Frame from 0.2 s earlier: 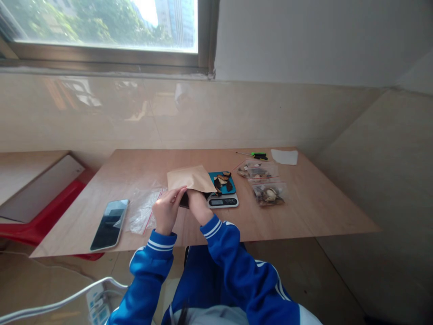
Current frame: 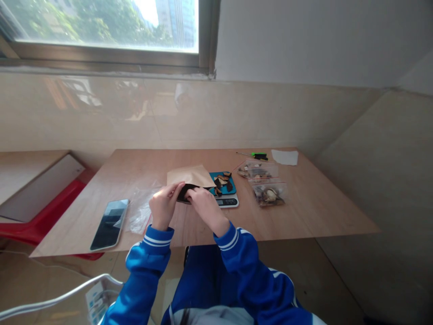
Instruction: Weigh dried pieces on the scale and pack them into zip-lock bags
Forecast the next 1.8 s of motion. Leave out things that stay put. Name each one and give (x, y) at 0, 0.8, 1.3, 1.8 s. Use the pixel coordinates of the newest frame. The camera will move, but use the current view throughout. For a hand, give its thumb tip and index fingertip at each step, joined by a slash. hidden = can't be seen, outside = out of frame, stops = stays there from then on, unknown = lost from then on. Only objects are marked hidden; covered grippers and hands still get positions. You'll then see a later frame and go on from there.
left hand: (182, 185)/(182, 184) (171, 176)/(171, 177) (174, 178)/(173, 178) (185, 185)/(186, 183)
right hand: (190, 197)/(185, 199) (213, 186)/(211, 188) (238, 189)/(232, 188) (251, 201)/(244, 200)

